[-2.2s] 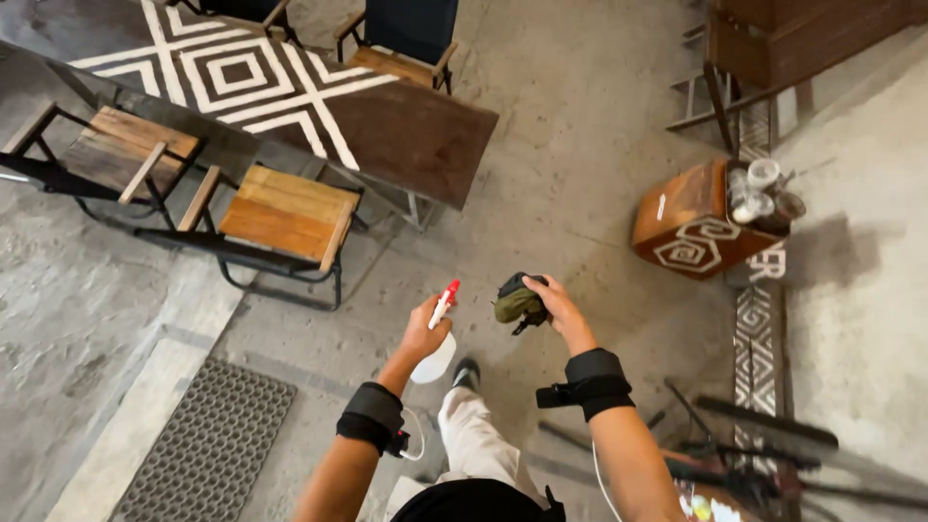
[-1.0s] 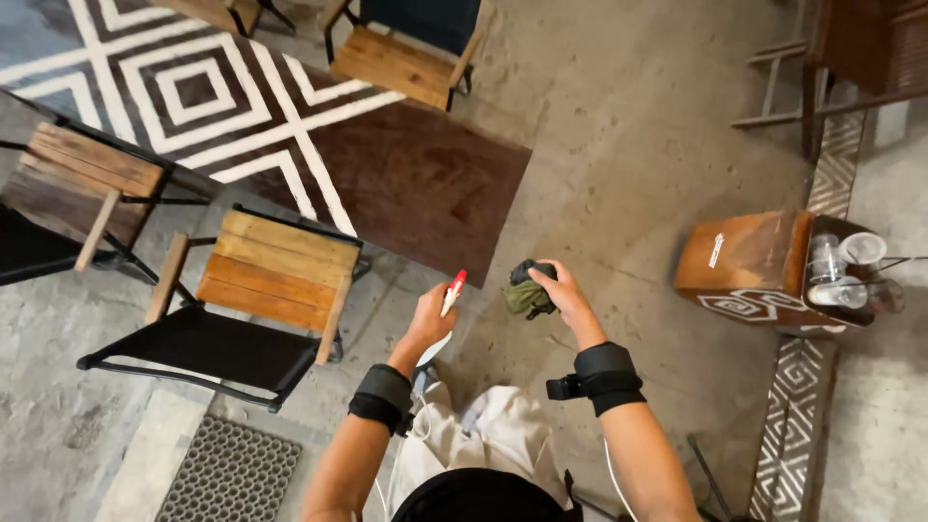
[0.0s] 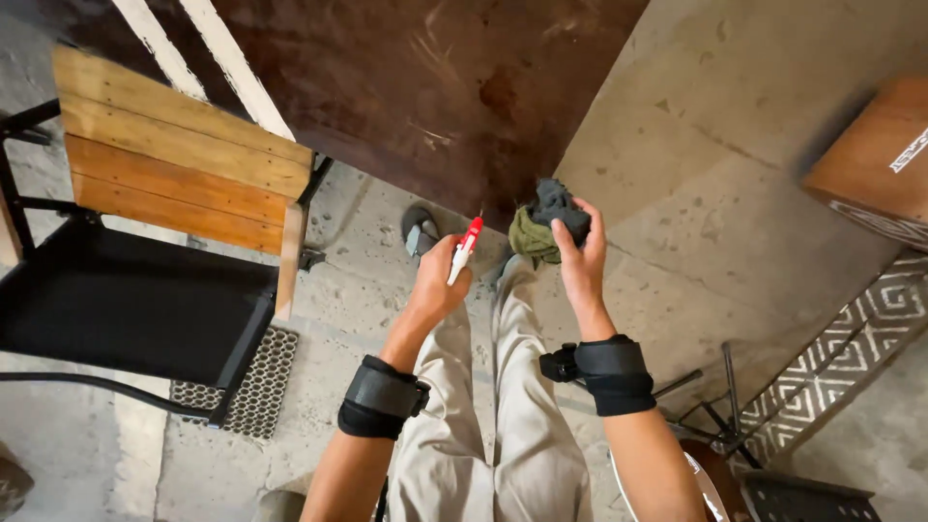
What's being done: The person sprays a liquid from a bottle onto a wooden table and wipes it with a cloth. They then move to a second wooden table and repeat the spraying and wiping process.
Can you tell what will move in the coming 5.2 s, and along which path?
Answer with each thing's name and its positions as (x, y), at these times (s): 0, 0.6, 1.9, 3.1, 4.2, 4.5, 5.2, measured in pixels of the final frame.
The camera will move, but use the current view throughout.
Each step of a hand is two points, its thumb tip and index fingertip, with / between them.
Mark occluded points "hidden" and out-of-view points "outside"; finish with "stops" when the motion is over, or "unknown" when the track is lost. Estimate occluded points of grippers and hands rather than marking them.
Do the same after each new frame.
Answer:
white spray bottle with red nozzle: (463, 257) (433, 254) (448, 255) (514, 187) (529, 131) (543, 119) (552, 75)
green and dark gray cloth: (548, 223) (461, 140) (474, 213) (636, 88) (534, 86) outside outside
left hand: (465, 269)/(467, 244) (439, 264)/(439, 230) (453, 264)/(454, 230) (517, 198)/(518, 164) (537, 140)/(536, 101) (548, 128)/(548, 92) (554, 85)/(555, 48)
right hand: (556, 222)/(572, 201) (447, 194)/(448, 158) (499, 235)/(487, 214) (633, 110)/(650, 79) (532, 133)/(514, 107) (652, 1)/outside outside

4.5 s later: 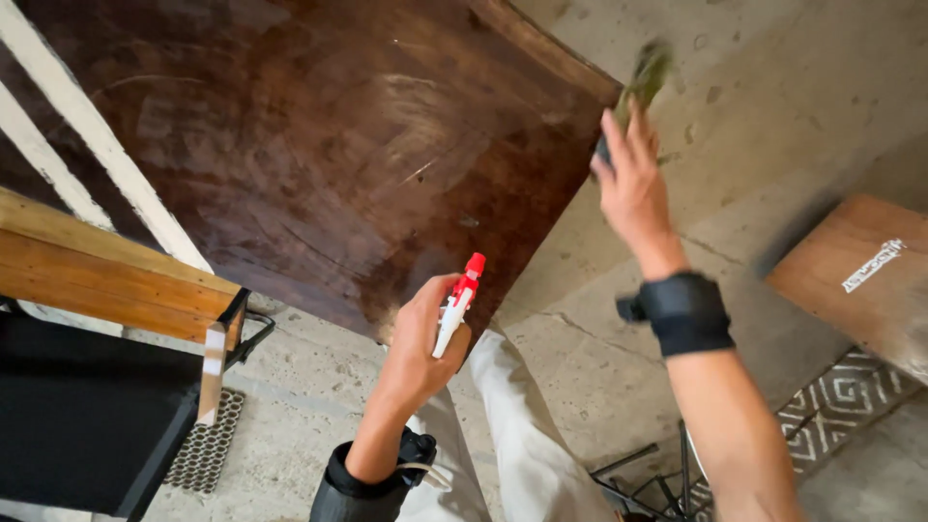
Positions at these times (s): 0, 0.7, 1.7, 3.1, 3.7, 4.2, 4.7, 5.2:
white spray bottle with red nozzle: (454, 312) (464, 272) (400, 302) (330, 362) (316, 372) (305, 378) (297, 388) (291, 389)
green and dark gray cloth: (632, 104) (606, 78) (465, 236) (479, 238) (404, 278) (345, 303) (426, 301) (380, 292)
left hand: (459, 323)/(462, 281) (466, 282)/(470, 242) (410, 316)/(412, 273) (339, 372)/(335, 333) (322, 382)/(318, 344) (314, 387)/(306, 352) (303, 395)/(296, 361) (298, 396)/(292, 363)
right hand: (593, 160)/(602, 114) (555, 89)/(554, 53) (475, 278)/(452, 236) (473, 258)/(464, 224) (409, 316)/(381, 282) (351, 341)/(313, 314) (436, 328)/(405, 295) (394, 313)/(358, 283)

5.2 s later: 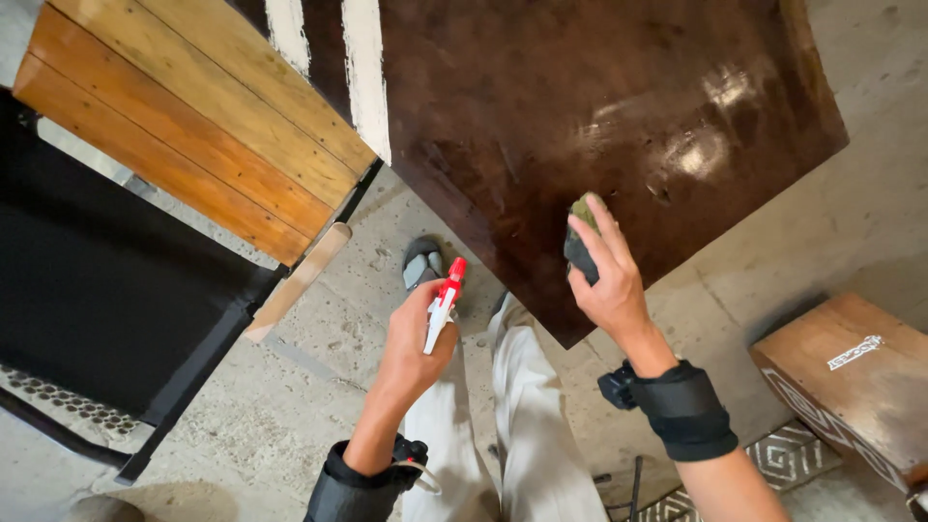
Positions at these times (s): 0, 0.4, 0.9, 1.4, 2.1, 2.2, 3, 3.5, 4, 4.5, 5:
white spray bottle with red nozzle: (441, 313) (420, 308) (411, 297) (513, 267) (553, 223) (551, 222) (555, 217) (647, 170) (672, 142) (670, 119) (655, 74)
green and dark gray cloth: (583, 236) (516, 165) (527, 237) (625, 190) (591, 83) (564, 136) (562, 170) (750, 137) (780, 45) (680, 113) outside
left hand: (446, 323)/(449, 286) (425, 317)/(425, 277) (419, 305)/(420, 267) (517, 268)/(522, 232) (562, 232)/(558, 187) (561, 231)/(558, 186) (564, 227)/(560, 181) (650, 177)/(657, 130) (677, 149)/(685, 106) (680, 130)/(682, 85) (664, 84)/(676, 41)
right hand: (579, 263)/(570, 219) (501, 195)/(510, 127) (529, 281)/(504, 230) (617, 238)/(604, 175) (578, 116)/(565, 61) (541, 175)/(518, 137) (540, 208)/(517, 177) (732, 174)/(730, 122) (759, 62)/(801, 1) (670, 151)/(659, 99) (659, 25)/outside

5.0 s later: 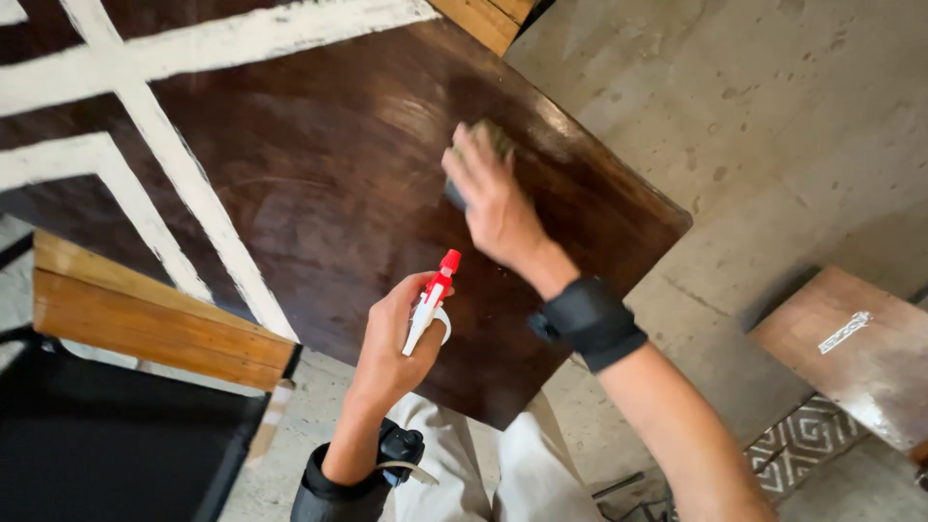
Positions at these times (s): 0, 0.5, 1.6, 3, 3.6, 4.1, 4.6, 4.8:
white spray bottle with red nozzle: (426, 312) (381, 266) (302, 250) (264, 249) (320, 320) (303, 348) (286, 359) (293, 365)
green and dark gray cloth: (478, 162) (517, 217) (403, 177) (430, 194) (456, 218) (419, 158) (426, 189) (353, 207)
left hand: (436, 317)/(441, 277) (386, 277)/(393, 242) (310, 258)/(314, 213) (267, 263)/(270, 215) (325, 327)/(324, 290) (311, 356)/(304, 315) (295, 367)/(285, 328) (301, 370)/(291, 333)
right hand: (475, 197)/(449, 151) (510, 239)/(504, 195) (396, 229)/(360, 173) (431, 235)/(402, 187) (462, 244)/(446, 199) (408, 184)/(399, 137) (434, 226)/(406, 180) (373, 243)/(326, 208)

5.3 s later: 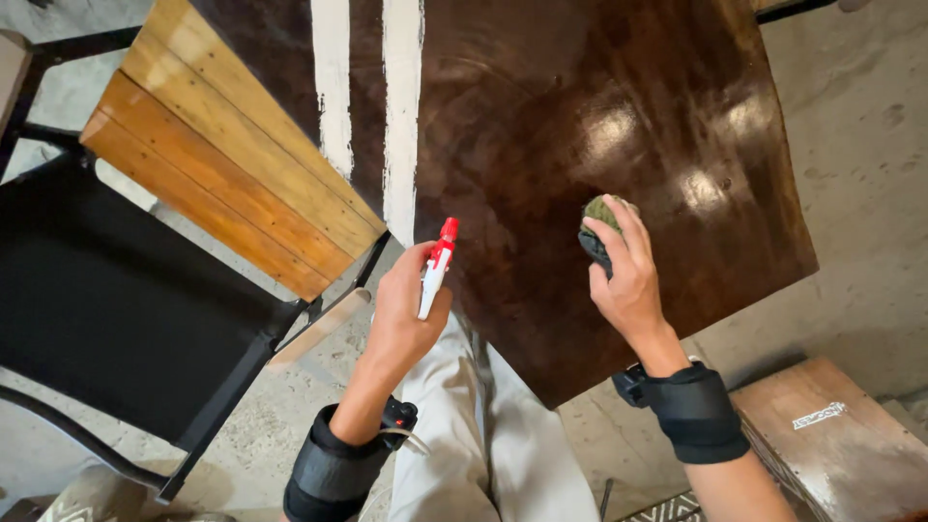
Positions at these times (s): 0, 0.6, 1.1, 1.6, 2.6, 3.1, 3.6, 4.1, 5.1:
white spray bottle with red nozzle: (434, 276) (412, 291) (411, 280) (418, 292) (420, 386) (426, 392) (427, 329) (416, 226) (377, 191)
green and dark gray cloth: (602, 232) (525, 94) (532, 159) (527, 231) (486, 291) (462, 282) (573, 231) (566, 135) (552, 79)
left hand: (440, 288)/(438, 245) (415, 298)/(413, 257) (417, 290)/(417, 250) (423, 301)/(422, 263) (427, 395)/(417, 360) (432, 399)/(424, 365) (435, 331)/(430, 299) (420, 226)/(420, 191) (386, 198)/(388, 157)
right hand: (601, 262)/(589, 220) (510, 128)/(503, 76) (530, 202)/(503, 156) (533, 257)/(504, 234) (492, 311)/(460, 305) (461, 313)/(430, 293) (574, 260)/(550, 230) (560, 162)/(553, 123) (543, 126)/(533, 66)

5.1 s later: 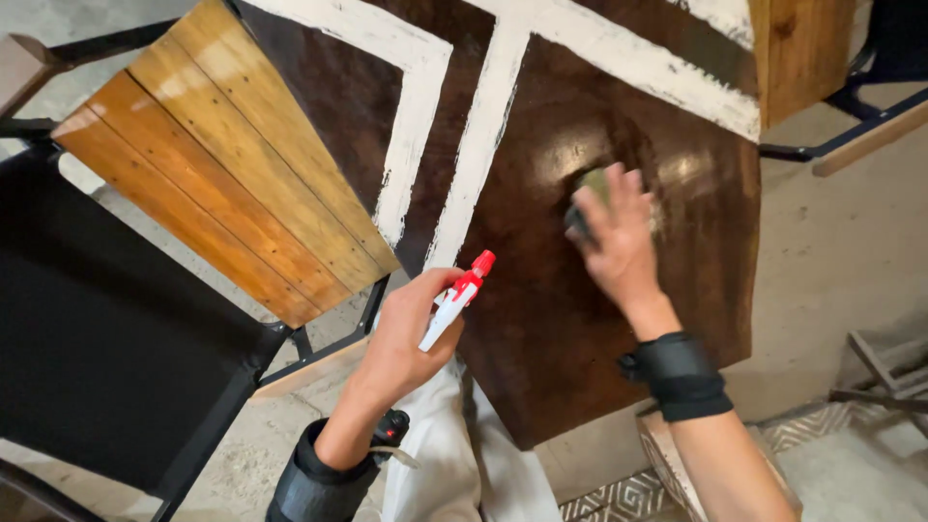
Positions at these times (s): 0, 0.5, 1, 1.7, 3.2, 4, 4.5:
white spray bottle with red nozzle: (450, 309) (458, 330) (600, 296) (622, 278) (429, 321) (351, 320) (325, 296)
green and dark gray cloth: (593, 202) (497, 248) (675, 200) (663, 75) (563, 153) (500, 149) (421, 221)
left hand: (456, 315)/(465, 279) (464, 335)/(470, 295) (609, 292)/(615, 258) (621, 279)/(631, 241) (436, 326)/(425, 292) (356, 325)/(347, 288) (332, 303)/(318, 260)
right hand: (574, 234)/(581, 190) (490, 286)/(465, 263) (663, 226)/(662, 186) (637, 98)/(647, 55) (556, 178)/(541, 146) (502, 173)/(473, 135) (450, 249)/(396, 233)

